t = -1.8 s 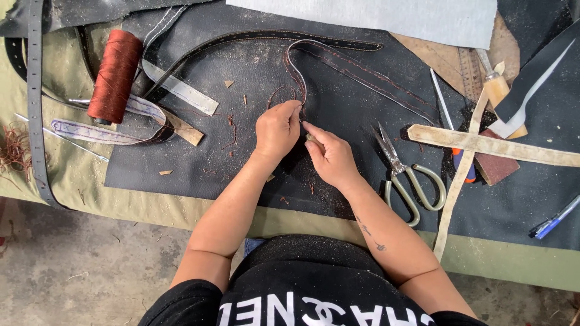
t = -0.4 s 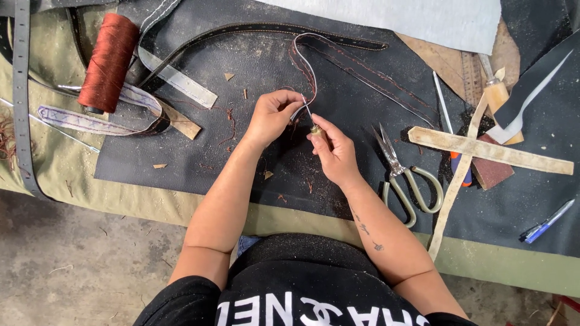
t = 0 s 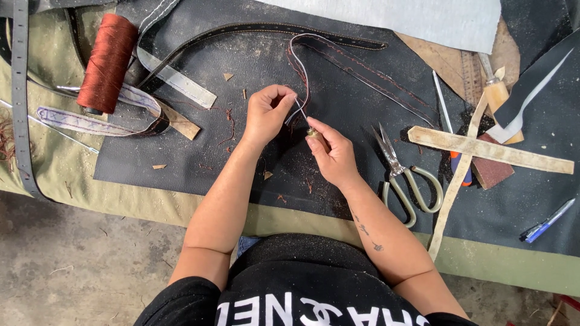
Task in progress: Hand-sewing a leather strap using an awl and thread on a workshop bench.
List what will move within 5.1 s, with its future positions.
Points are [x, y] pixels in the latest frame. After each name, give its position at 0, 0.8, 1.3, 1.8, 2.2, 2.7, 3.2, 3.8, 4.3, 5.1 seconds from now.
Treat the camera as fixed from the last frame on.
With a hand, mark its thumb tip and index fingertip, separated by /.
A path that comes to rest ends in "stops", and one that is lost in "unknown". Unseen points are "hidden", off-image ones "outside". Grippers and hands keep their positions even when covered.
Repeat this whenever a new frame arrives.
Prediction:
dark leather strap with red stitching: [306, 38] [309, 37] [313, 36] [314, 38] [318, 40] [311, 38] [310, 34] [301, 35] [298, 40] [301, 34]
left hand: [293, 95]/[296, 97] [295, 97]/[297, 95] [314, 114]/[301, 94] [304, 104]/[303, 101] [295, 101]/[301, 103] [288, 95]/[293, 102] [292, 93]/[295, 94] [294, 92]/[294, 87] [292, 93]/[291, 90] [286, 88]/[288, 88]

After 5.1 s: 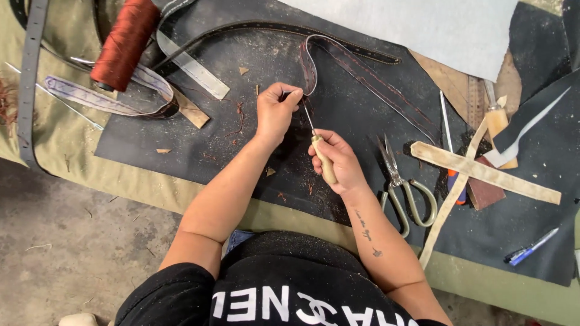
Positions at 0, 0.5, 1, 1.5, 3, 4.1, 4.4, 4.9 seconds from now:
dark leather strap with red stitching: [321, 40] [321, 41] [325, 45] [324, 46] [330, 52] [325, 49] [325, 55] [322, 46]
wooden-handled stitching awl: [319, 145] [318, 140] [323, 136] [328, 136] [327, 135] [329, 135] [330, 134] [324, 135]
left hand: [299, 90]/[301, 90] [300, 91]/[302, 90] [309, 100]/[310, 97] [313, 103]/[315, 102] [320, 112]/[322, 106] [321, 118]/[330, 116] [324, 120]/[328, 120] [312, 98]/[315, 99]
right hand: [318, 143]/[313, 133] [313, 144]/[316, 129] [319, 140]/[322, 125] [324, 141]/[328, 126] [326, 140]/[331, 119] [328, 140]/[335, 115] [327, 139]/[336, 113] [321, 142]/[331, 116]

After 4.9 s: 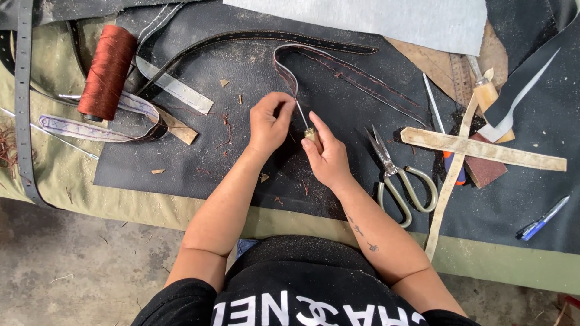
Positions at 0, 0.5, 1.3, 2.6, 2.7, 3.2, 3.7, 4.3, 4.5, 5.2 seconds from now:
dark leather strap with red stitching: [292, 48] [291, 43] [308, 57] [311, 53] [310, 54] [309, 56] [310, 58] stops
wooden-handled stitching awl: [310, 134] [311, 134] [311, 112] stops
strand of red thread: hidden hidden hidden hidden hidden hidden hidden [285, 106] [279, 106] [250, 126]
left hand: [291, 100]/[294, 100] [288, 97]/[290, 101] [316, 119]/[314, 125] [304, 112]/[304, 117] [305, 113]/[306, 118] [314, 119]/[313, 124] [313, 126]/[317, 129] [254, 86]/[259, 85] [223, 76]/[230, 80] [321, 130]/[322, 121]
right hand: [307, 141]/[313, 114] [308, 141]/[309, 121] [314, 134]/[315, 117] [324, 125]/[322, 119] [326, 124]/[323, 118] [321, 128]/[319, 124] [319, 129]/[317, 124] [341, 118]/[340, 119] [345, 118]/[342, 119] [328, 126]/[327, 126]

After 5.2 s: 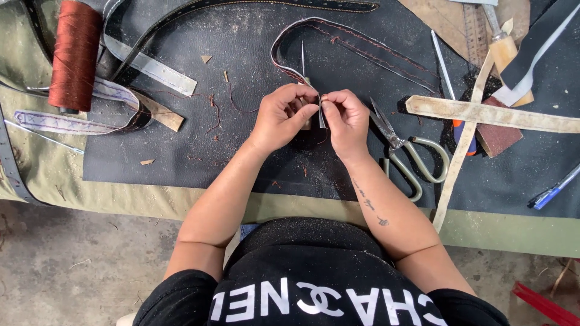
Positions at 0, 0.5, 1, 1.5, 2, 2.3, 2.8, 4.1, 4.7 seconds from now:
left hand: [316, 106]/[316, 95] [316, 106]/[321, 94] [311, 111]/[315, 102] [304, 102]/[306, 90] [302, 99]/[305, 86] [308, 104]/[312, 95] [307, 105]/[312, 94] [311, 109]/[316, 100] [304, 105]/[308, 99]
right hand: [324, 101]/[323, 100] [320, 104]/[320, 104] [324, 99]/[323, 98] [337, 94]/[337, 93] [301, 129]/[301, 128] [325, 101]/[323, 100] [313, 106]/[316, 99] [319, 106]/[318, 105] [317, 106]/[317, 106]

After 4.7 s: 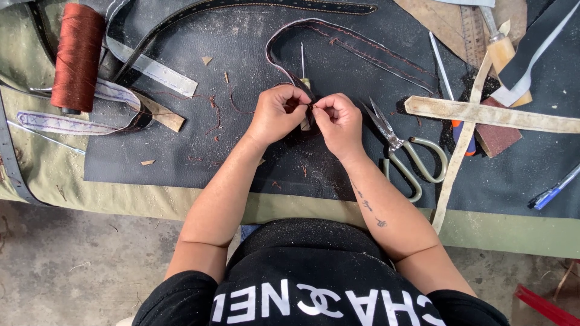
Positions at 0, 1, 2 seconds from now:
dark leather strap with red stitching: [299, 23] [299, 22] [285, 29]
left hand: [304, 107]/[308, 101] [302, 108]/[311, 98] [291, 99]/[298, 90]
right hand: [317, 108]/[316, 108] [315, 109]/[313, 108] [322, 124]/[327, 113]

